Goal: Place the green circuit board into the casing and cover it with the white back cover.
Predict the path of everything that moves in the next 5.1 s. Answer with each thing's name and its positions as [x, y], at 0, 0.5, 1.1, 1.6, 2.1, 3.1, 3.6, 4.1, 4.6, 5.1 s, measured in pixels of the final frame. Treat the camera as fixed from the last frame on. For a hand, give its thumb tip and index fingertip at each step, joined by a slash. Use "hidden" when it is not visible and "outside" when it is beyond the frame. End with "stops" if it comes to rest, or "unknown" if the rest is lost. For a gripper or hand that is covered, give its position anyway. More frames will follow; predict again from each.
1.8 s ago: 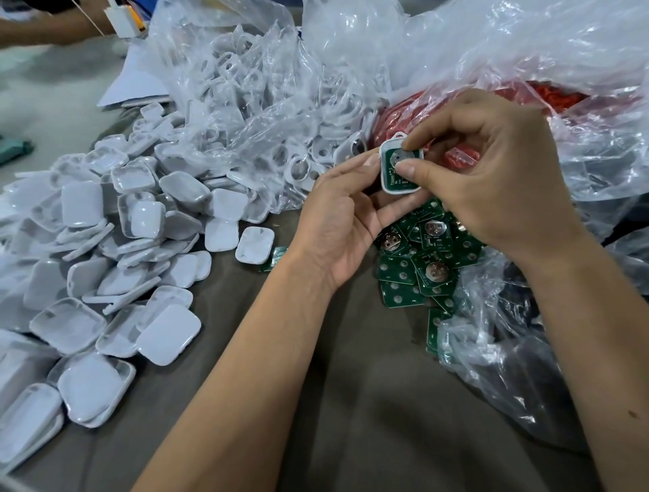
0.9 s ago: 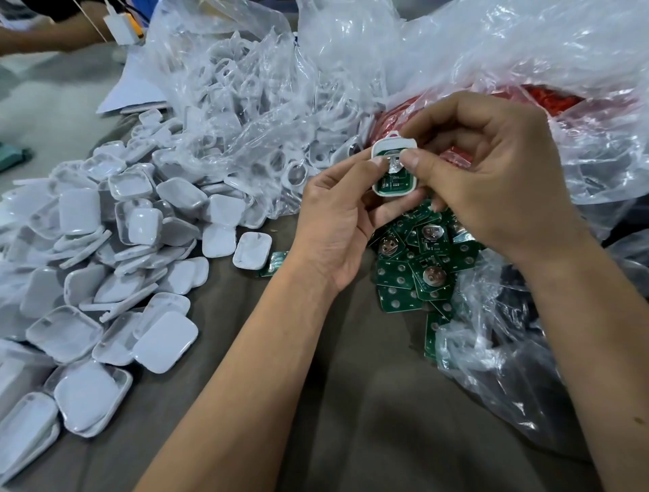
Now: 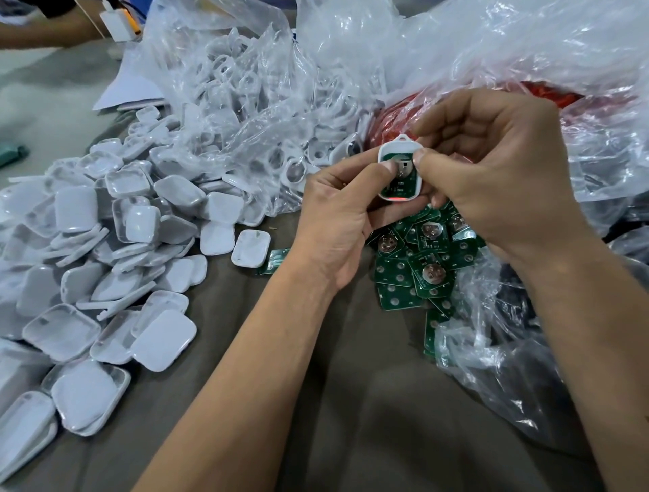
white plastic casing with loop: [401, 169] [399, 173] [393, 167] [395, 164] [377, 150] [319, 112] [265, 112] [321, 139] [323, 145] [328, 148]
green circuit board: [400, 174] [398, 177] [393, 171] [396, 168] [377, 153] [319, 110] [264, 109] [318, 140] [323, 149] [326, 154]
left hand: [391, 174]/[408, 161] [389, 174]/[405, 165] [385, 169]/[397, 161] [374, 167]/[398, 155] [365, 148]/[378, 144] [297, 110]/[320, 100] [249, 106]/[276, 101] [307, 136]/[330, 137] [322, 131]/[355, 131] [323, 141]/[359, 132]
right hand: [415, 154]/[414, 140] [412, 161]/[413, 147] [393, 171]/[398, 147] [399, 165]/[401, 140] [384, 138]/[380, 127] [336, 57]/[332, 69] [329, 77]/[320, 86] [335, 103]/[324, 131] [355, 126]/[338, 147] [336, 124]/[351, 108]

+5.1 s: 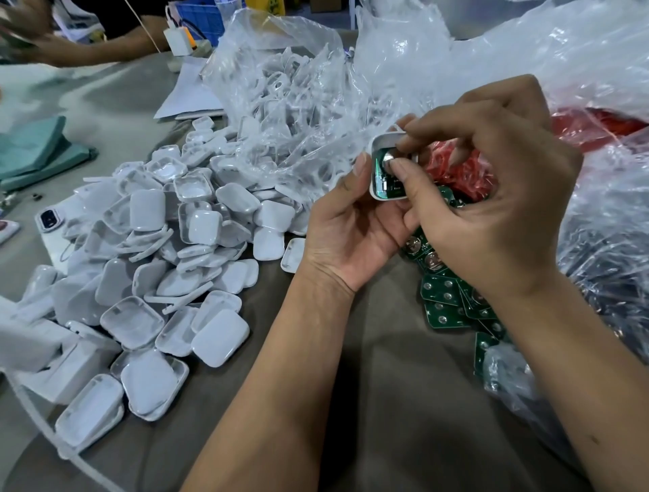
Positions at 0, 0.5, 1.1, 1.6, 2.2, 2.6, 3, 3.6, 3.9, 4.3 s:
white plastic casing with loop: [391, 166] [393, 164] [397, 166] [398, 166] [400, 166] [397, 165] [397, 163] [411, 167] [406, 167] [409, 173]
green circuit board: [391, 172] [395, 169] [398, 171] [400, 171] [406, 169] [446, 118] [504, 98] [493, 108] [454, 127] [418, 162]
left hand: [392, 161]/[421, 152] [388, 156]/[417, 145] [383, 161]/[415, 151] [395, 159]/[415, 151] [393, 157]/[410, 154] [386, 156]/[413, 150] [384, 155]/[417, 152] [404, 164]/[436, 139] [392, 164]/[415, 153] [400, 165]/[419, 160]
right hand: [405, 145]/[420, 131] [399, 152]/[414, 141] [400, 158]/[414, 137] [403, 154]/[414, 133] [408, 158]/[423, 142] [451, 120]/[444, 116] [501, 104]/[495, 104] [511, 97]/[497, 88] [472, 109]/[475, 83] [424, 145]/[428, 122]

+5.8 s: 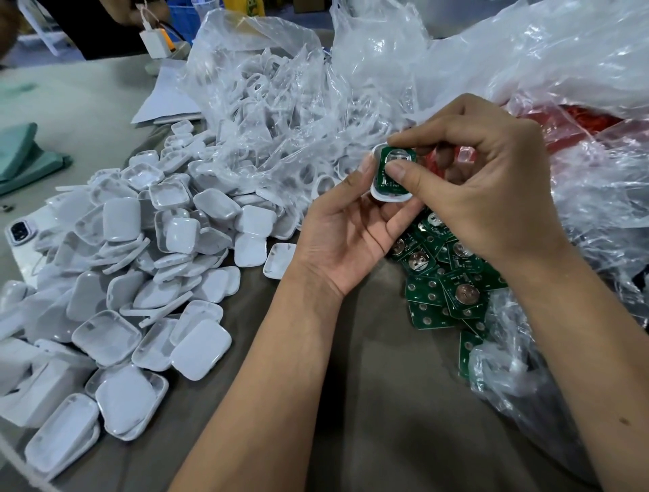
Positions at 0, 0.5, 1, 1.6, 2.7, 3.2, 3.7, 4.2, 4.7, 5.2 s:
white plastic casing with loop: [391, 174] [392, 175] [393, 175] [392, 173] [391, 172] [383, 158] [386, 157] [391, 166] [398, 178] [398, 177]
green circuit board: [396, 170] [395, 171] [396, 171] [398, 168] [394, 176] [443, 113] [450, 129] [464, 111] [420, 152] [408, 169]
left hand: [378, 167]/[399, 164] [379, 167]/[402, 166] [380, 166]/[403, 165] [379, 165]/[401, 167] [384, 167]/[406, 162] [363, 146]/[410, 151] [378, 154]/[407, 135] [409, 181]/[399, 141] [419, 199]/[386, 170] [424, 189]/[386, 169]
right hand: [394, 163]/[398, 140] [393, 164]/[401, 146] [393, 166]/[406, 144] [395, 160]/[408, 147] [396, 152]/[407, 131] [466, 99]/[470, 89] [456, 137]/[452, 124] [469, 122]/[474, 110] [420, 155]/[425, 136] [415, 157]/[420, 149]

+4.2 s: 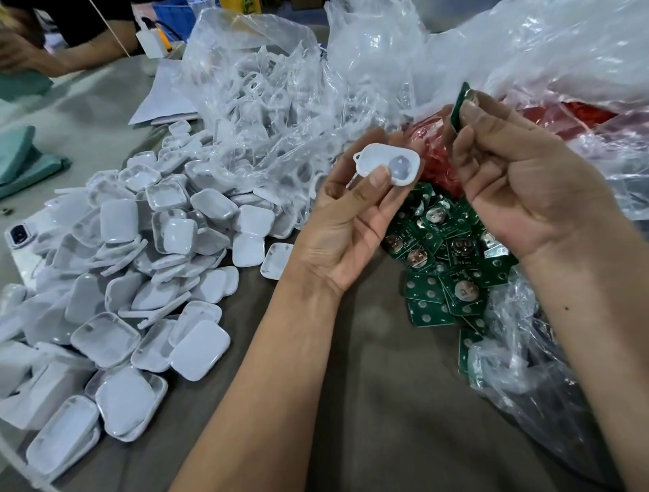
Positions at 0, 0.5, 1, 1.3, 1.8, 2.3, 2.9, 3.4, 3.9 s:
white plastic casing with loop: [387, 163] [395, 176] [395, 174] [399, 174] [399, 174] [401, 175] [410, 176] [401, 167] [400, 165]
green circuit board: [460, 107] [417, 149] [405, 166] [403, 168] [403, 170] [404, 172] [411, 172] [403, 168] [402, 166]
left hand: [405, 178]/[395, 138] [417, 196]/[383, 168] [421, 186]/[383, 167] [421, 192]/[384, 170] [418, 193]/[387, 169] [422, 194]/[391, 171] [408, 185]/[408, 154] [381, 156]/[409, 163] [380, 156]/[411, 162]
right hand: [465, 117]/[470, 105] [417, 151]/[421, 133] [412, 154]/[417, 145] [413, 153]/[418, 144] [400, 157]/[412, 149] [398, 167]/[416, 152] [411, 167]/[412, 156] [398, 159]/[409, 142] [395, 154]/[410, 143]

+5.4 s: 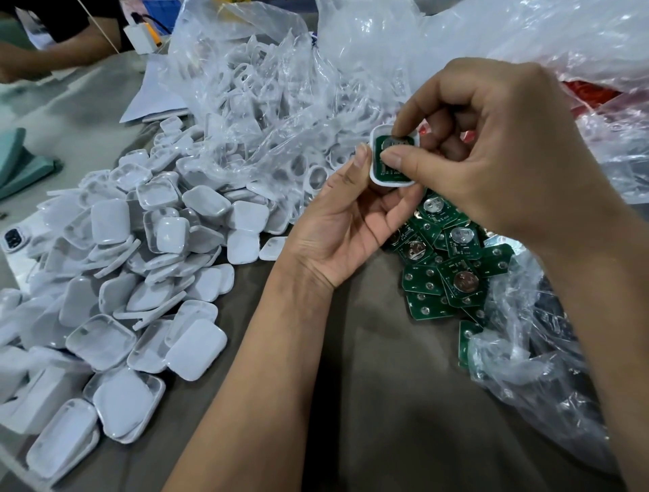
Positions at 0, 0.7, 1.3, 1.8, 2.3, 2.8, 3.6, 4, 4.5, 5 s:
white plastic casing with loop: [393, 156] [385, 151] [299, 108] [211, 110] [363, 206] [367, 262] [362, 266] [362, 266] [362, 266] [354, 267]
green circuit board: [394, 159] [385, 147] [299, 106] [210, 108] [366, 207] [370, 262] [364, 264] [364, 264] [364, 264] [356, 267]
white back cover: [274, 249] [274, 249] [267, 251] [263, 252] [430, 150] [408, 172] [367, 204] [363, 211] [376, 212] [367, 240]
left hand: [366, 155]/[401, 155] [367, 147]/[392, 148] [276, 115]/[306, 107] [196, 123]/[220, 101] [368, 241]/[353, 193] [373, 288]/[356, 254] [330, 204]/[349, 195] [346, 203]/[344, 197] [366, 249]/[348, 234] [350, 293]/[347, 262]
right hand: [386, 154]/[401, 138] [389, 110]/[383, 141] [334, 182]/[336, 196] [277, 256]/[289, 243] [437, 136]/[435, 151] [411, 151]/[411, 165] [380, 202]/[368, 179] [368, 225]/[359, 185] [372, 222]/[377, 186] [370, 255]/[367, 214]

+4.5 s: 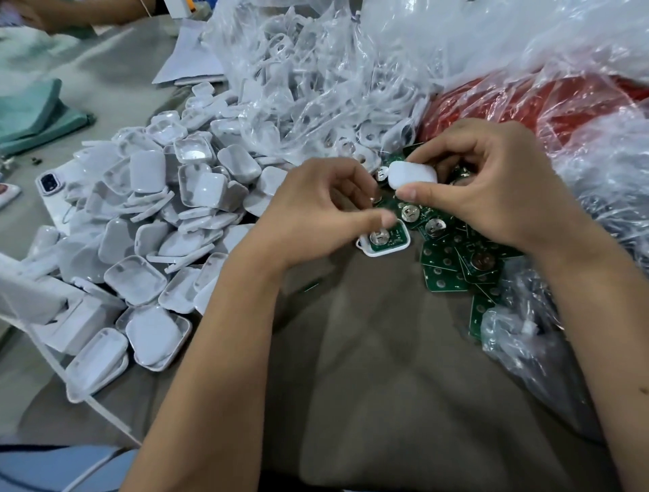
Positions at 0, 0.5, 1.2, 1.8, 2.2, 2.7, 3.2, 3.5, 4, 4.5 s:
white plastic casing with loop: [383, 238] [376, 237] [373, 238] [375, 234] [375, 238] [378, 236] [381, 238] [392, 202] [392, 197] [393, 195]
green circuit board: [385, 237] [378, 237] [371, 237] hidden hidden hidden hidden hidden hidden hidden
white back cover: [412, 178] [403, 200] [389, 216] [377, 227] [376, 232] [380, 231] [382, 233] [394, 197] [394, 193] [394, 190]
left hand: [390, 220]/[374, 205] [371, 261]/[371, 231] [377, 259]/[374, 227] [366, 263]/[365, 211] [343, 228]/[355, 214] [367, 211]/[352, 228] [354, 207]/[354, 219] [382, 205]/[372, 208] [384, 209]/[371, 202] [378, 203]/[374, 205]
right hand: [401, 193]/[409, 161] [397, 222]/[396, 186] [382, 240]/[381, 204] [369, 251]/[366, 218] [367, 254]/[367, 225] [371, 255]/[374, 221] [376, 258]/[372, 222] [386, 224]/[388, 182] [386, 220]/[388, 179] [385, 206]/[388, 174]

